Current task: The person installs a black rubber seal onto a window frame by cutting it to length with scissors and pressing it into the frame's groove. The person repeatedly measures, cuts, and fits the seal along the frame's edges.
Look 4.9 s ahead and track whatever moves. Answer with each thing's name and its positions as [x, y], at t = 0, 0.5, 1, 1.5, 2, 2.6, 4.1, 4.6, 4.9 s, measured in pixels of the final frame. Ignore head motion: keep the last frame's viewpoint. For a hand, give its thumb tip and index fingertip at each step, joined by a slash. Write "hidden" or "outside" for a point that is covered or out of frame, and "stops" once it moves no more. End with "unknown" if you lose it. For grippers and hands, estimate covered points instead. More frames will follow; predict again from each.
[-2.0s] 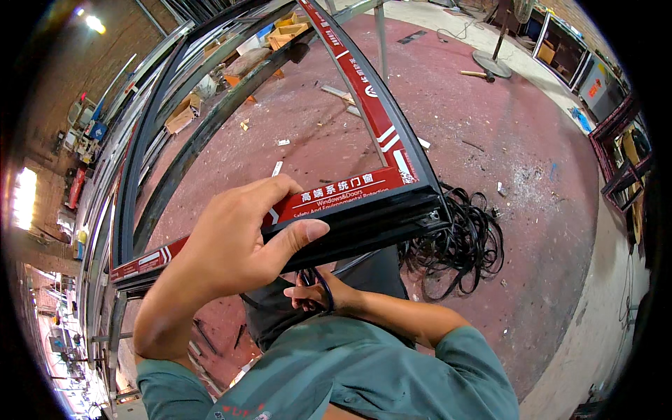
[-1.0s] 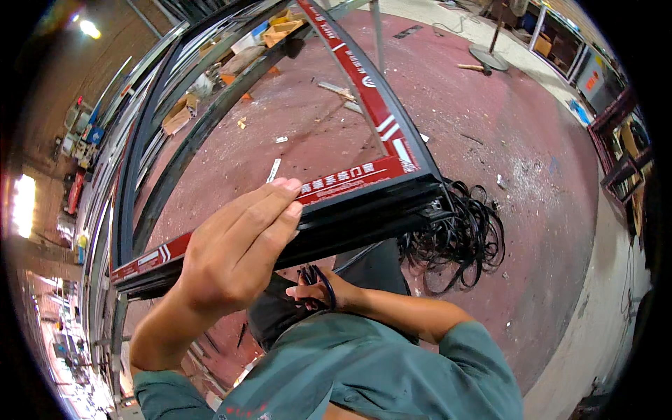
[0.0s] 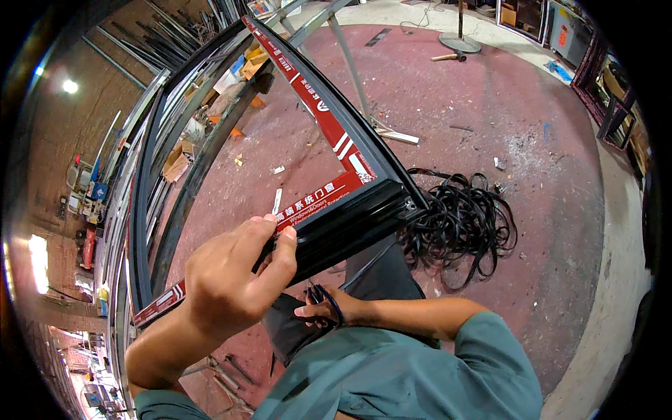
scissors with dark handles: [318, 297] [322, 295] [320, 295] [322, 294] [323, 295] [346, 284] [455, 238] [447, 218] [407, 267]
black rubber seal strip: [281, 233] [297, 241] [299, 240] [282, 245] [287, 242] [266, 280] [375, 285] [330, 330] [221, 282]
left hand: [278, 248]/[287, 233] [295, 251]/[283, 215] [300, 248]/[282, 221] [285, 251]/[267, 232] [275, 252]/[258, 240] [203, 312]/[178, 290] [357, 321]/[363, 303] [244, 378]/[251, 355] [196, 328]/[217, 307]
right hand: [298, 311]/[314, 313] [301, 308]/[316, 312] [301, 310]/[313, 316] [303, 309]/[313, 313] [301, 302]/[312, 312] [324, 282]/[321, 296] [415, 236]/[429, 234] [394, 223]/[401, 221] [347, 289]/[349, 286]

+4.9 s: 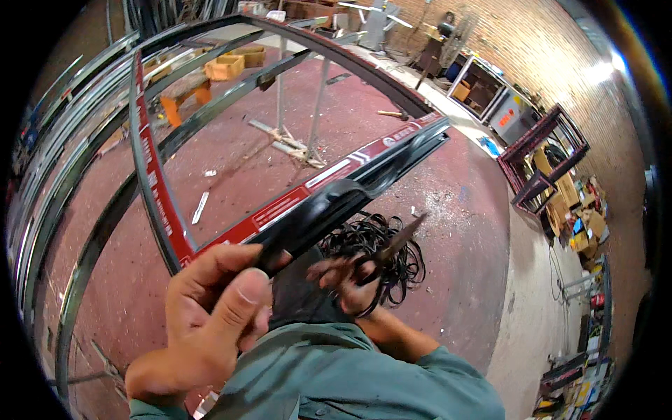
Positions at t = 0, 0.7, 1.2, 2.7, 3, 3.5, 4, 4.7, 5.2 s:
scissors with dark handles: [382, 257] [335, 285] [362, 282] [383, 260] [389, 235] [380, 224] [403, 205] [340, 317] [322, 329]
black rubber seal strip: [310, 215] [252, 120] [332, 109] [233, 186] [265, 229] [272, 248] [305, 248] stops
left hand: [254, 268]/[269, 252] [162, 198]/[186, 170] [147, 205]/[172, 134] [165, 234]/[169, 235] [195, 271]/[195, 276] [200, 304]/[197, 294] [237, 301]/[236, 294] [243, 288]/[240, 281] [244, 290]/[241, 283]
right hand: [325, 276]/[327, 273] [333, 278]/[326, 293] [348, 285]/[350, 273] [373, 261]/[374, 261] [368, 232]/[359, 240] [352, 218]/[350, 222] [379, 200]/[378, 202] [329, 349]/[335, 342] [313, 360]/[327, 346]

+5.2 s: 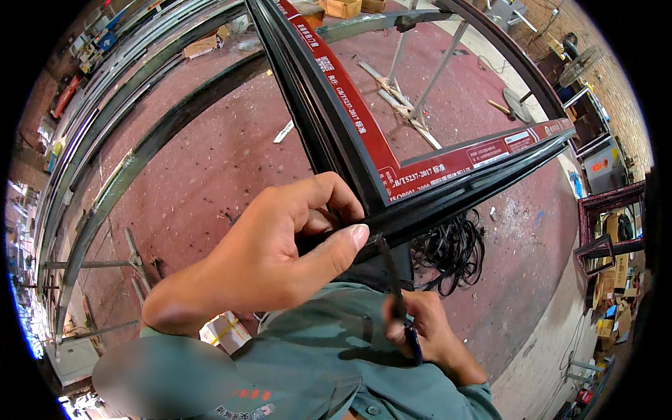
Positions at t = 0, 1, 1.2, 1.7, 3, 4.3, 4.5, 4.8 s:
scissors with dark handles: [399, 302] [387, 298] [386, 298] [386, 297] [430, 303] [437, 258] [454, 255] [461, 264]
black rubber seal strip: [410, 212] [406, 208] [406, 206] [408, 206] [441, 194] [441, 194] [441, 194] [445, 188]
left hand: [359, 238]/[355, 227] [355, 243]/[351, 227] [355, 238]/[350, 225] [354, 235]/[352, 221] [125, 247]/[143, 224] [259, 199]/[257, 182] [324, 207]/[330, 189] [365, 199]/[423, 194]
right hand: [376, 335]/[394, 322] [363, 325]/[380, 318] [363, 327]/[380, 318] [365, 327]/[380, 317] [398, 320]/[417, 301] [417, 261]/[425, 264] [435, 256]/[440, 257] [438, 261]/[448, 262]

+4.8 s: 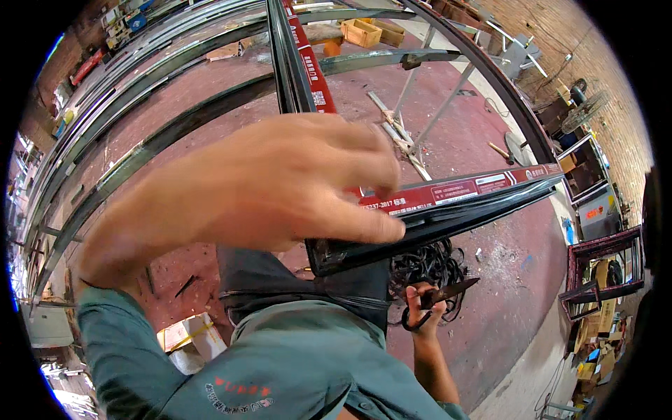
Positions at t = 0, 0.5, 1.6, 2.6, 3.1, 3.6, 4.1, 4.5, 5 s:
scissors with dark handles: [433, 297] [433, 303] [473, 267] [474, 265] [478, 265] [479, 265] [475, 266] stops
black rubber seal strip: [420, 222] [466, 178] [477, 164] [475, 164] stops
left hand: [332, 219]/[380, 220] [431, 280]/[449, 264] [519, 207]/[511, 204] [515, 209]/[507, 207] [517, 210]/[505, 205] [517, 213]/[504, 209] [514, 210]/[503, 209] [513, 211]/[504, 210] [513, 215]/[505, 214]
right hand: [411, 292]/[421, 293] [412, 291]/[416, 307] [467, 283]/[446, 276] [470, 284]/[445, 272] [481, 284]/[453, 282] [482, 288]/[450, 278] [479, 288]/[448, 285] stops

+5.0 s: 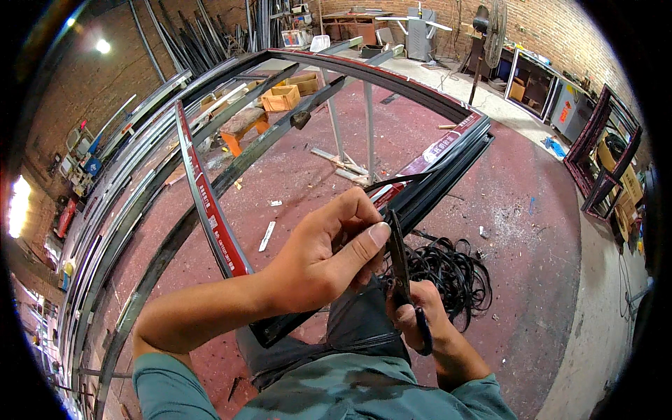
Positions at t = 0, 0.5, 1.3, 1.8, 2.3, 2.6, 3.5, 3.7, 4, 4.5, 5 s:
scissors with dark handles: [402, 288] [402, 290] [400, 288] [415, 283] [378, 319] [326, 332] [222, 351] [241, 358] [250, 350] stops
black rubber seal strip: [384, 183] [386, 183] [385, 181] [382, 182] [457, 193] [457, 193] [457, 193] [457, 193] [446, 204] [357, 287] [313, 300]
left hand: [384, 232]/[377, 236] [384, 234]/[375, 237] [384, 236]/[376, 236] [377, 232]/[377, 242] [368, 345]/[364, 298] [320, 341]/[318, 308] [207, 330]/[213, 332] [226, 339]/[232, 341] [237, 332]/[244, 337] [237, 335]/[243, 339] [235, 338]/[242, 341]
right hand: [400, 312]/[397, 313] [397, 314]/[397, 314] [390, 312]/[389, 306] [406, 307]/[400, 306] [343, 340]/[368, 324] [326, 355]/[336, 331] [465, 128]/[454, 117] [477, 163]/[460, 136] [452, 175]/[440, 154] [338, 268]/[295, 265] [287, 319]/[250, 267]

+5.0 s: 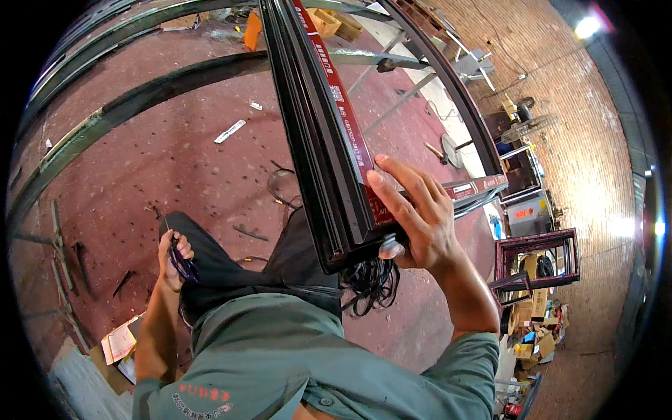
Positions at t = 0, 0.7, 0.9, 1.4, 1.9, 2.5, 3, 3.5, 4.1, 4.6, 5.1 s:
black rubber seal strip: [393, 241] [385, 238] [384, 236] [392, 238] [390, 240] [384, 241] [388, 232] [392, 226] [411, 219] [393, 224] [408, 221]
right hand: [373, 252]/[372, 177] [379, 245]/[385, 192] [377, 244]/[387, 201] [388, 245]/[394, 195] [386, 247]/[394, 198] [383, 247]/[394, 197] [395, 236]/[403, 197] [408, 233]/[412, 192] [426, 221]/[429, 190] [419, 227]/[425, 200] [427, 223]/[431, 191]

